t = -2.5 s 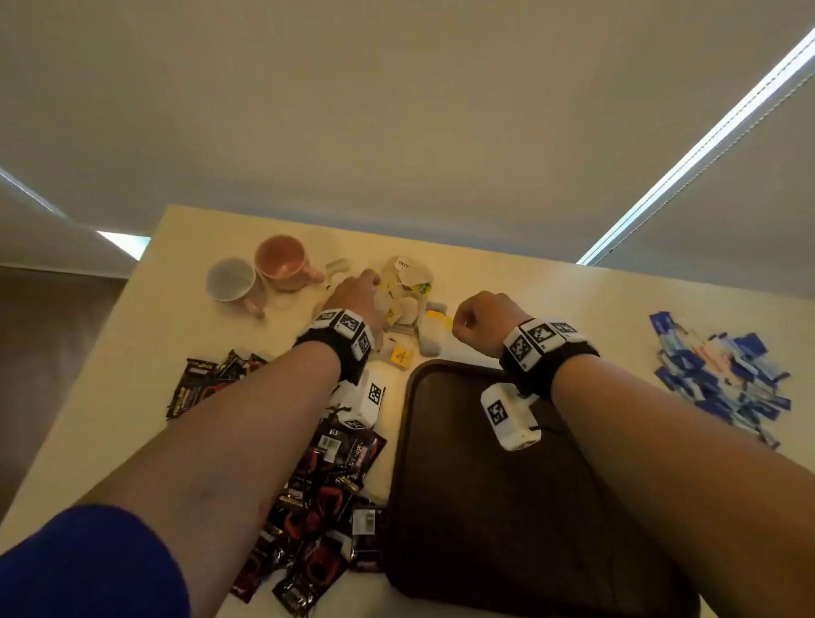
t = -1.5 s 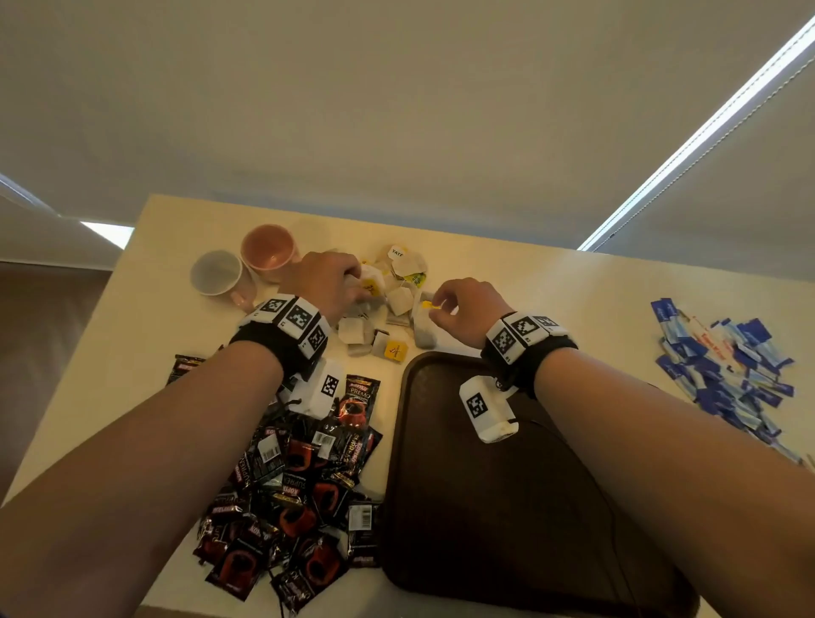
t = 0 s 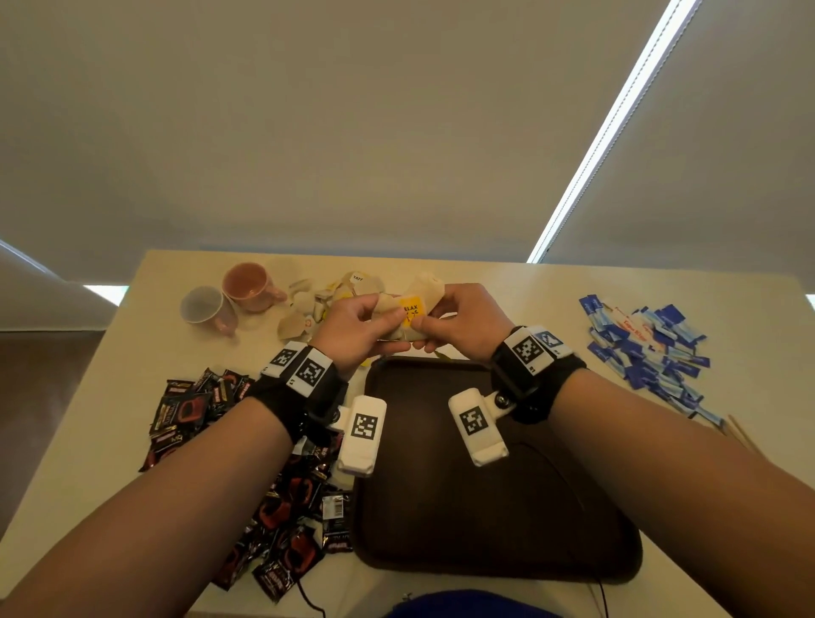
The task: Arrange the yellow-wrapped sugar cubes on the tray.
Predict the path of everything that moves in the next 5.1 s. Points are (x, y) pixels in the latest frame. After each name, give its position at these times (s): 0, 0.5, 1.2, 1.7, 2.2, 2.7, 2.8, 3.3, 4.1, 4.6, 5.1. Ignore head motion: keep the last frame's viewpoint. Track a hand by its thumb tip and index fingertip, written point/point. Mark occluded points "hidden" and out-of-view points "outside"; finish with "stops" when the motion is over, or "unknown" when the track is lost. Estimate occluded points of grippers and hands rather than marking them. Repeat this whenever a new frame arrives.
tea bag with yellow tag: (413, 311) (417, 320) (437, 317) (389, 369) stops
tea bag with green-yellow tag: hidden hidden (351, 287) (341, 298) (347, 304) (356, 302) (362, 301) (415, 317) (443, 300) (444, 293) (449, 285)
tea bag with blue tag: (386, 308) (370, 313) (323, 307) (314, 317) (320, 321) (326, 318) (331, 315) (350, 324) hidden hidden hidden
left hand: (401, 312)/(408, 306) (382, 313)/(388, 308) (336, 302)/(345, 295) (326, 314)/(333, 308) (331, 319)/(339, 312) (338, 315)/(344, 313) (344, 314)/(350, 311) (361, 321)/(374, 313) (432, 289)/(428, 284) (432, 280)/(430, 280) (432, 270)/(431, 270)
right hand: (413, 317)/(412, 309) (417, 322)/(422, 318) (441, 318)/(446, 314) (394, 375)/(395, 369) (405, 362)/(401, 359) (420, 325)/(420, 328) (413, 289)/(411, 307) (417, 305)/(418, 316) (444, 322)/(446, 308) (442, 365)/(434, 377) (439, 392)/(422, 389)

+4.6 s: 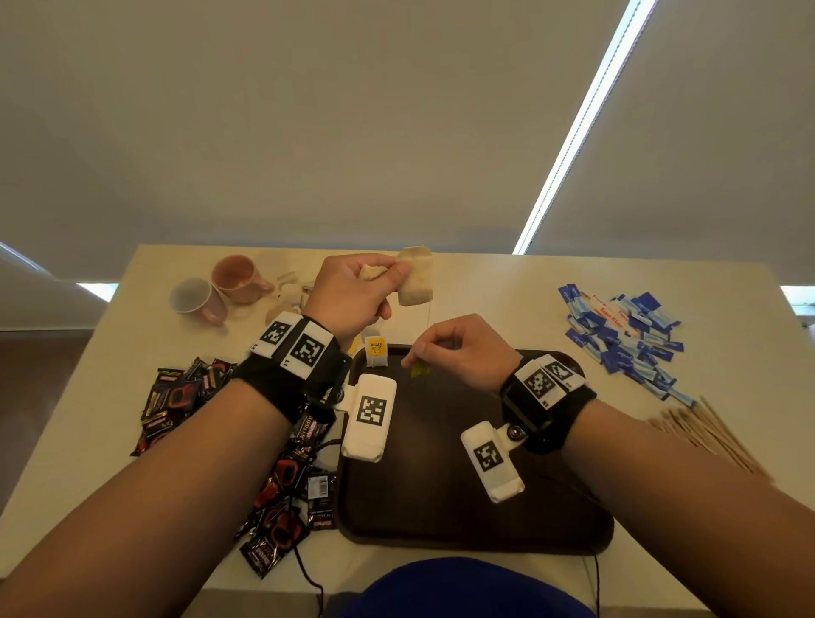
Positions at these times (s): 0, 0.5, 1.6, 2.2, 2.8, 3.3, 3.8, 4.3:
tea bag with green-yellow tag: (415, 275) (421, 268) (422, 319) (415, 318) (419, 313) (420, 313) (422, 315) (416, 308)
left hand: (403, 262)/(401, 262) (404, 253)/(404, 255) (411, 301)/(413, 307) (401, 293)/(405, 295) (408, 292)/(410, 290) (409, 299)/(412, 293) (412, 297)/(414, 296) (422, 328)/(419, 312)
right hand: (415, 344)/(408, 356) (414, 370)/(397, 368) (423, 261)/(420, 257) (433, 304)/(435, 291) (436, 290)/(438, 291) (424, 296)/(424, 283) (426, 277)/(421, 287) (419, 279)/(417, 285)

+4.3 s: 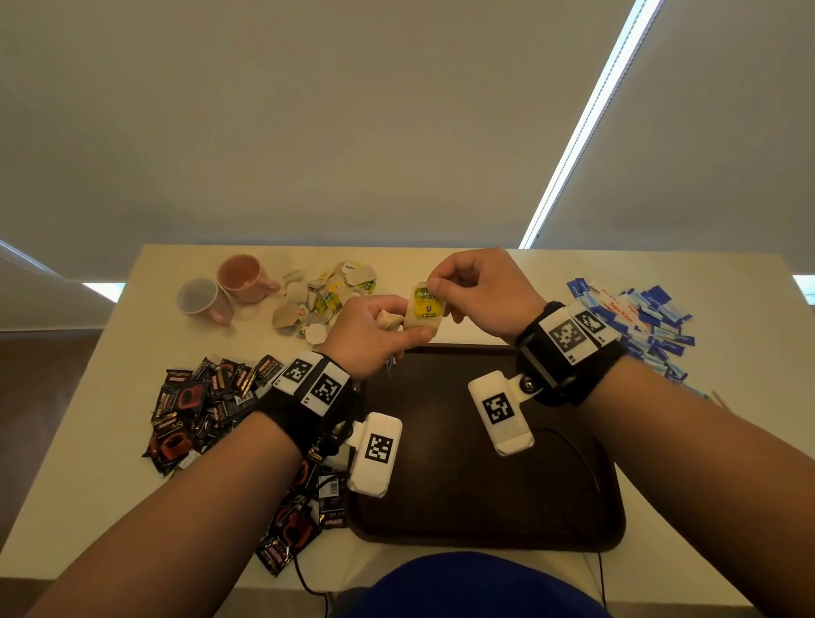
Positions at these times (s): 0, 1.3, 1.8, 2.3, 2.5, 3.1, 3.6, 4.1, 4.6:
tea bag with green-yellow tag: (425, 308) (412, 343) (403, 348) (404, 343) (403, 346) (403, 346) (403, 346) (403, 346) hidden
tea bag with blue tag: hidden (351, 331) (351, 320) (351, 322) (358, 318) (408, 321) (446, 317) (432, 325) (418, 346)
left hand: (432, 328)/(429, 312) (353, 323)/(372, 314) (360, 316)/(362, 317) (363, 323)/(364, 321) (363, 320)/(357, 306) (395, 309)/(385, 294) (432, 300)/(439, 295) (419, 306)/(423, 305) (400, 326)/(402, 327)
right hand: (429, 279)/(426, 285) (415, 328)/(414, 328) (409, 334)/(408, 334) (416, 331)/(417, 326) (386, 306)/(384, 313) (418, 307)/(414, 309) (451, 363)/(441, 363) (420, 403)/(403, 399) (416, 405)/(411, 403)

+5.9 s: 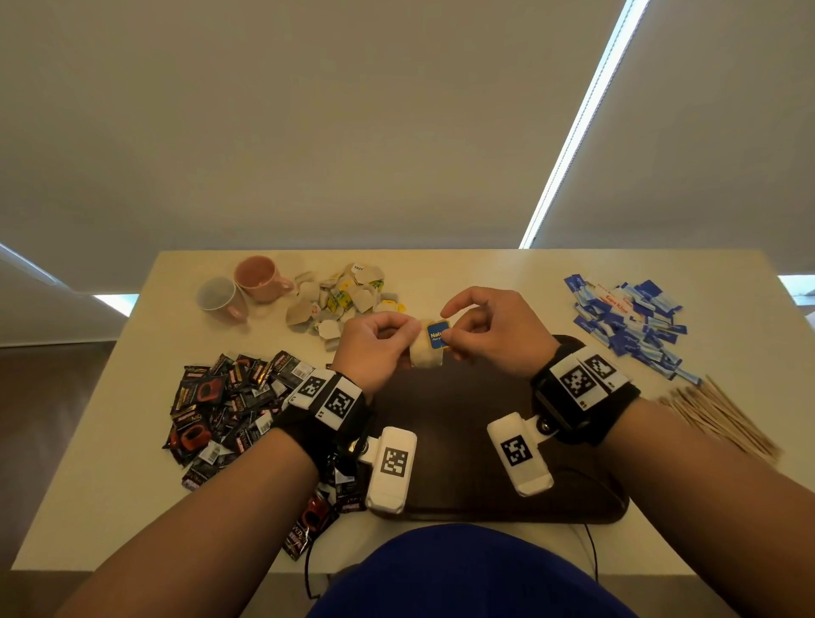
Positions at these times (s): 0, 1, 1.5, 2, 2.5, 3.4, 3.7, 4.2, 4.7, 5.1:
tea bag with blue tag: (428, 344) (425, 337) (424, 339) (428, 339) (412, 340) (403, 353) (415, 349) stops
tea bag with yellow tag: hidden hidden hidden hidden hidden (358, 329) (358, 329) (368, 335) (367, 322) (388, 349)
left hand: (416, 322)/(421, 325) (411, 317)/(414, 317) (411, 320)/(414, 319) (419, 332)/(419, 322) (396, 335)/(399, 324) (344, 338)/(352, 338) (348, 336)/(351, 333) (360, 340)/(368, 328) (365, 329)/(363, 316) (390, 348)/(388, 336)
right hand: (442, 335)/(444, 317) (439, 327)/(438, 316) (433, 332)/(440, 329) (429, 330)/(436, 326) (420, 334)/(422, 331) (410, 345)/(409, 344) (423, 339)/(425, 339) (429, 348)/(429, 349) stops

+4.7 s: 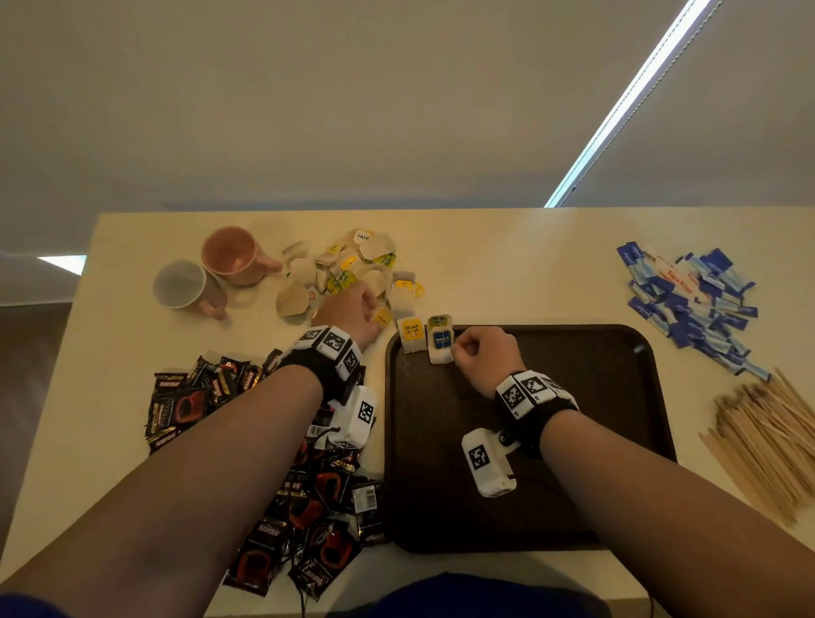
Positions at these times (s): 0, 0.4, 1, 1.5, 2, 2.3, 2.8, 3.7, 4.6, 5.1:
tea bag with yellow tag: (381, 316) (410, 352) (408, 344) (405, 336) (405, 336) (405, 336) (405, 336) (405, 336) (405, 336) hidden
handful of tea bags: hidden hidden hidden (351, 261) (351, 261) (359, 259) (333, 266) (408, 388) (432, 453) (430, 428)
left hand: (378, 324)/(376, 309) (412, 351)/(409, 336) (412, 343)/(401, 334) (351, 288)/(347, 283) (362, 292)/(355, 231) (347, 275)/(356, 258) (330, 268)/(333, 262) (399, 354)/(397, 344) (406, 357)/(403, 333) (415, 339)/(411, 309)
right hand: (454, 344)/(453, 346) (455, 352)/(454, 352) (443, 356)/(451, 353) (454, 356)/(460, 355) (460, 359)/(464, 361) (462, 354)/(465, 356) (462, 351)/(464, 354) (394, 383)/(396, 355) (382, 436)/(376, 422) (382, 390)/(374, 376)

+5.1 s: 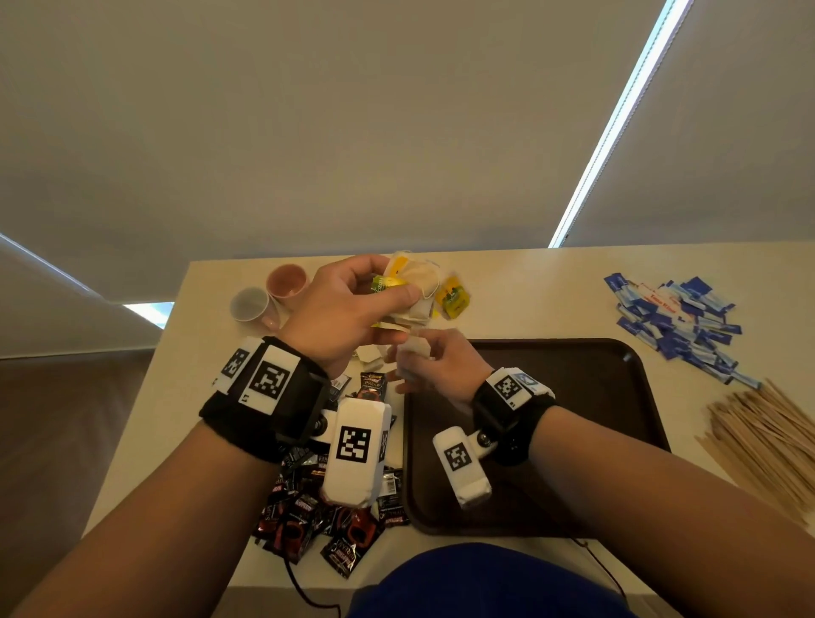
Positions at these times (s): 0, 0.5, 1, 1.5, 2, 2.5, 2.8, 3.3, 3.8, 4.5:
handful of tea bags: (413, 291) (417, 322) (408, 329) (405, 342) (406, 359) (402, 376) (407, 379) (440, 379) (437, 369) (404, 353)
plain beige tea bag: hidden hidden hidden hidden hidden (467, 336) (489, 338) (493, 327) (453, 329) hidden
left hand: (415, 289)/(413, 273) (417, 324)/(415, 309) (416, 330)/(401, 304) (418, 328)/(420, 319) (429, 337)/(426, 328) (416, 345)/(419, 335) (410, 336)/(416, 336) (437, 331)/(446, 337) (428, 329)/(445, 327) (399, 321)/(413, 324)
right hand: (398, 358)/(394, 352) (449, 317)/(415, 303) (432, 307)/(421, 308) (427, 310)/(423, 314) (422, 333)/(411, 336) (467, 317)/(455, 321) (490, 315)/(476, 320) (493, 317)/(484, 308) (447, 328)/(459, 317) (418, 364)/(418, 347)

